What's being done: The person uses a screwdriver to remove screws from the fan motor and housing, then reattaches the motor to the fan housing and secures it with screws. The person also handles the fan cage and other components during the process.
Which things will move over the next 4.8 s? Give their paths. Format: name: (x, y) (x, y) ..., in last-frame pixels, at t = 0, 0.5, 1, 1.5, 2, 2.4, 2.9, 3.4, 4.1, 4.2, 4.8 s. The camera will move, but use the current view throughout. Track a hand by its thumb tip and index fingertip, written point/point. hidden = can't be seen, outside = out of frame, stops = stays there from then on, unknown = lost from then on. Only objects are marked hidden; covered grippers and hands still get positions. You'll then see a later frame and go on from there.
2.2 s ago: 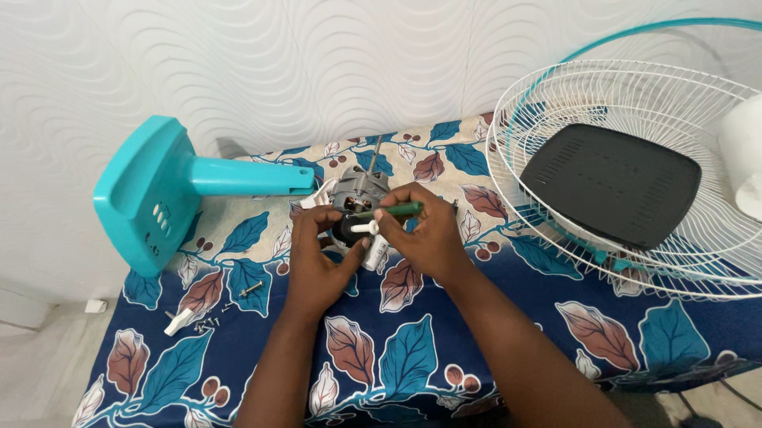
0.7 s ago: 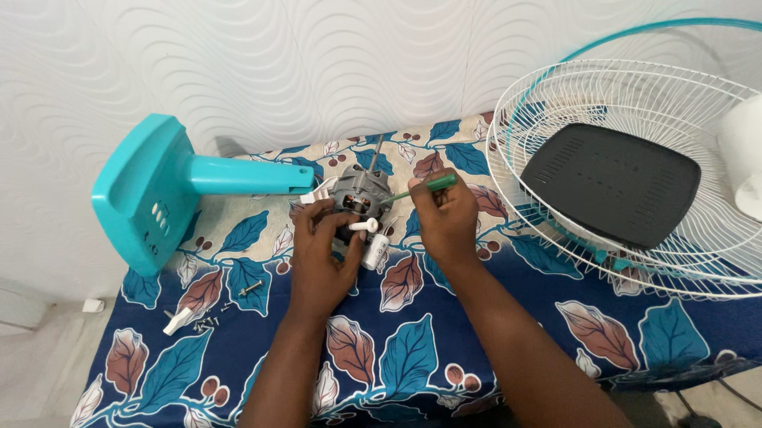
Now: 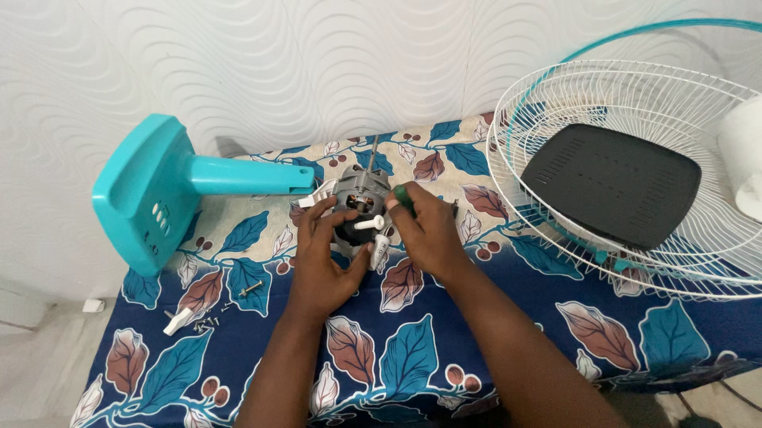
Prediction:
green-handled screwdriver: (402, 195) (397, 218) (407, 193) (411, 183) (404, 190) (431, 176) (440, 174) (438, 174) (430, 174) (430, 174) (367, 198)
grey metal fan motor: (361, 200) (365, 197) (370, 184) (376, 177) (378, 174) (409, 162) (412, 162) (411, 161) (408, 159) (408, 159) (415, 159)
teal fan base housing: (164, 190) (164, 190) (164, 190) (164, 190) (164, 190) (164, 190) (164, 190) (164, 190) (164, 188) (165, 188) (185, 180)
white plastic neck bracket: (318, 195) (318, 195) (318, 195) (335, 213) (334, 211) (366, 193) (366, 193) (366, 193) (366, 193) (366, 193) (367, 186)
left hand: (369, 247)/(352, 213) (367, 249)/(347, 205) (357, 237)/(345, 217) (355, 238)/(346, 218) (334, 228)/(320, 214) (320, 224)/(307, 212) (325, 227)/(316, 214) (326, 229)/(316, 216) (268, 172)/(275, 179) (273, 170)/(280, 179) (290, 172)/(296, 190)
right hand: (390, 202)/(392, 207) (368, 232)/(380, 209) (392, 198)/(399, 179) (382, 207)/(408, 170) (391, 217)/(409, 178) (410, 192)/(435, 164) (413, 187)/(440, 160) (408, 189)/(438, 165) (407, 194)/(434, 163) (407, 193)/(434, 163) (362, 201)/(364, 176)

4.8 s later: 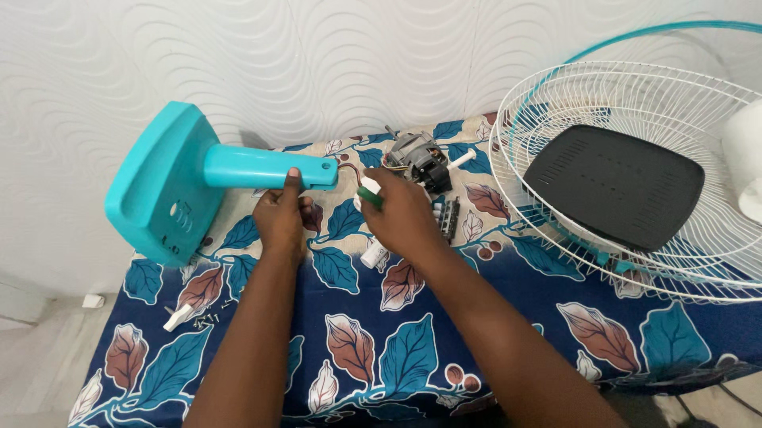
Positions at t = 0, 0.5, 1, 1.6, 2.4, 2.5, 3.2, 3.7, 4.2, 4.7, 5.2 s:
green-handled screwdriver: (370, 197) (354, 171) (369, 174) (363, 185) (365, 185) (364, 185) (369, 194) (374, 194) (377, 185) (374, 195) (376, 195)
teal fan base housing: (188, 178) (198, 174) (200, 169) (206, 174) (215, 173) (212, 173) (208, 175) (211, 178) (209, 178) (225, 180) (223, 179)
left hand: (293, 171)/(299, 189) (305, 170)/(310, 189) (308, 171)/(314, 189) (315, 175)/(313, 188) (321, 177)/(315, 187) (320, 176)/(316, 188) (314, 175)/(312, 189) (316, 176)/(315, 189) (317, 176)/(316, 191) (328, 178)/(321, 199) (318, 201)/(306, 198)
right hand: (366, 201)/(367, 175) (352, 175)/(353, 169) (350, 183)/(360, 179) (354, 192)/(365, 181) (358, 188)/(368, 180) (358, 184)/(367, 179) (361, 207)/(375, 181) (364, 217)/(373, 166) (356, 194)/(373, 178) (369, 198)/(376, 192) (375, 198)/(378, 189)

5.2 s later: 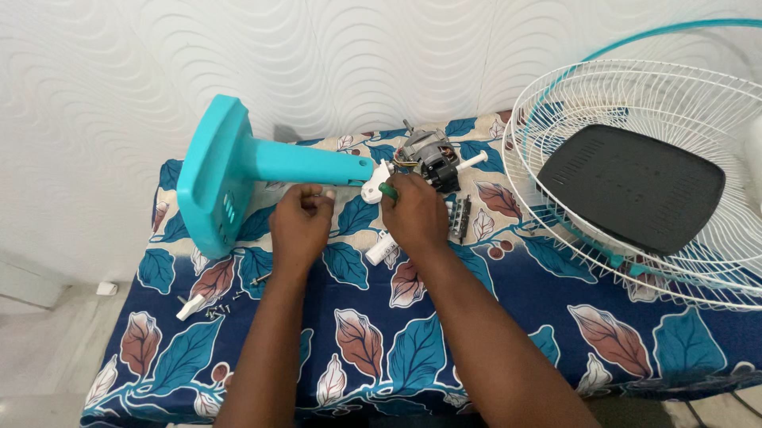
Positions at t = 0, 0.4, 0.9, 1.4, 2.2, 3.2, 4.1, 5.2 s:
green-handled screwdriver: (388, 190) (389, 192) (390, 191) (391, 190) (402, 207) (455, 192) (454, 192) (427, 216)
teal fan base housing: (237, 170) (237, 170) (255, 169) (284, 176) (307, 185) (356, 197) (354, 198) (346, 197)
white cylindrical capacitor: (381, 250) (381, 250) (381, 250) (381, 250) (381, 250) (381, 250) (417, 275) (340, 222)
left hand: (330, 195)/(318, 191) (250, 219)/(189, 218) (272, 219)/(243, 220) (337, 232)/(323, 212) (366, 258)/(357, 221) (318, 232)/(316, 219) (420, 291)/(404, 270) (343, 235)/(333, 217)
right hand: (387, 192)/(390, 184) (389, 192)/(392, 187) (389, 193)/(391, 186) (389, 191)/(392, 185) (369, 198)/(370, 200) (438, 185)/(428, 185) (429, 172)/(424, 179) (423, 182)/(436, 181)

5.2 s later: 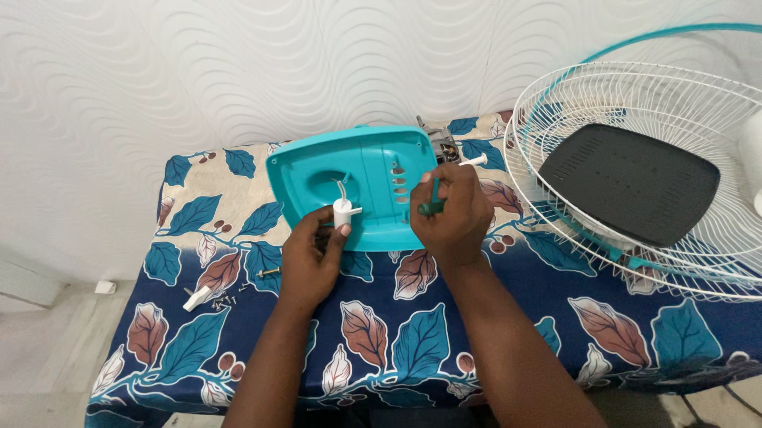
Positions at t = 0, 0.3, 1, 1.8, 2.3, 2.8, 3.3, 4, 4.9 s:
green-handled screwdriver: (431, 207) (406, 229) (368, 248) (362, 242) (364, 235) stops
white cylindrical capacitor: (343, 215) (340, 212) (332, 210) (331, 213) (339, 221) (343, 220) (346, 201) (349, 202) (340, 195)
left hand: (346, 227)/(336, 210) (343, 226)/(330, 199) (325, 219)/(327, 199) (335, 220)/(329, 193) (341, 226)/(334, 213) (346, 223)/(334, 214) (334, 215)/(329, 201) (343, 221)/(327, 199) (347, 222)/(326, 186)
right hand: (427, 174)/(440, 172) (401, 193)/(406, 193) (367, 215)/(361, 200) (347, 227)/(351, 208) (352, 219)/(357, 204) (354, 218)/(356, 205) (350, 216)/(358, 195) (350, 219)/(365, 202) (349, 218)/(350, 200)

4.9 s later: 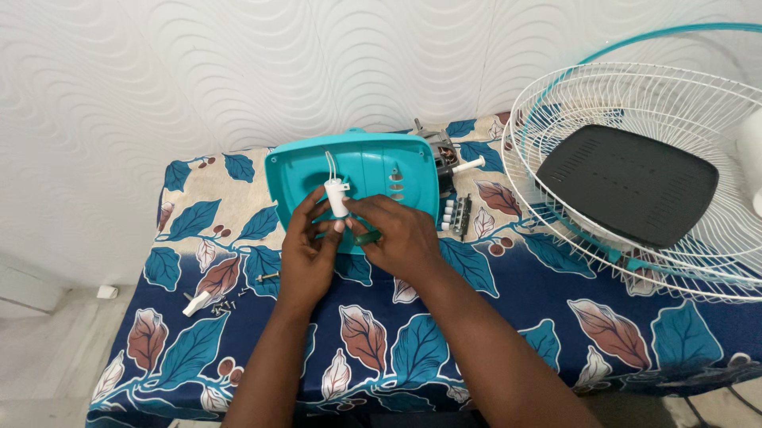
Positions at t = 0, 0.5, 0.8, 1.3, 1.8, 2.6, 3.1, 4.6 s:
green-handled screwdriver: (367, 238) (364, 237) (365, 237) (369, 230) (350, 211) (353, 201) stops
left hand: (344, 225)/(323, 188) (342, 218)/(319, 184) (343, 208)/(326, 184) (341, 208)/(330, 190) (340, 205)/(327, 188) (338, 202)/(328, 184) (335, 212)/(321, 194) (213, 294)/(212, 288)
right hand: (346, 221)/(347, 203) (348, 221)/(341, 190) (348, 219)/(344, 192) (355, 208)/(358, 185) (343, 205)/(338, 176) (344, 192)/(343, 174) stops

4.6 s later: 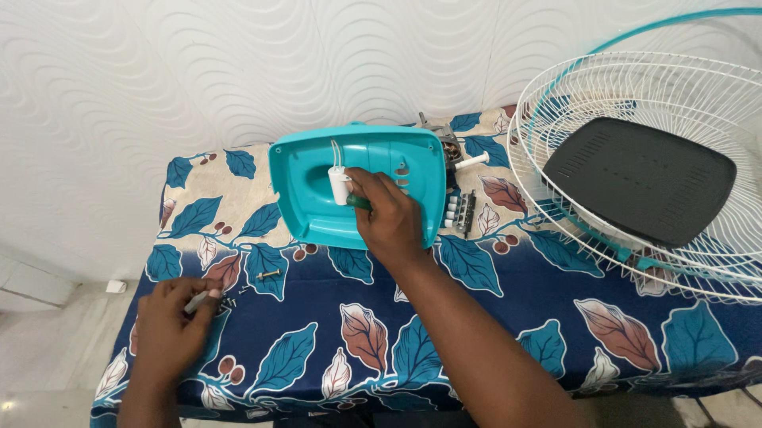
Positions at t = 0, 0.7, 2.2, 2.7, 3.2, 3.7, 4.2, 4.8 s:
small screw: (243, 289) (243, 289) (243, 289) (244, 289) (336, 197) (355, 174) stops
left hand: (216, 293)/(215, 287) (227, 287)/(216, 286) (215, 289)/(212, 283) (241, 299)/(235, 289) (336, 206)/(326, 198) (350, 184)/(343, 178) stops

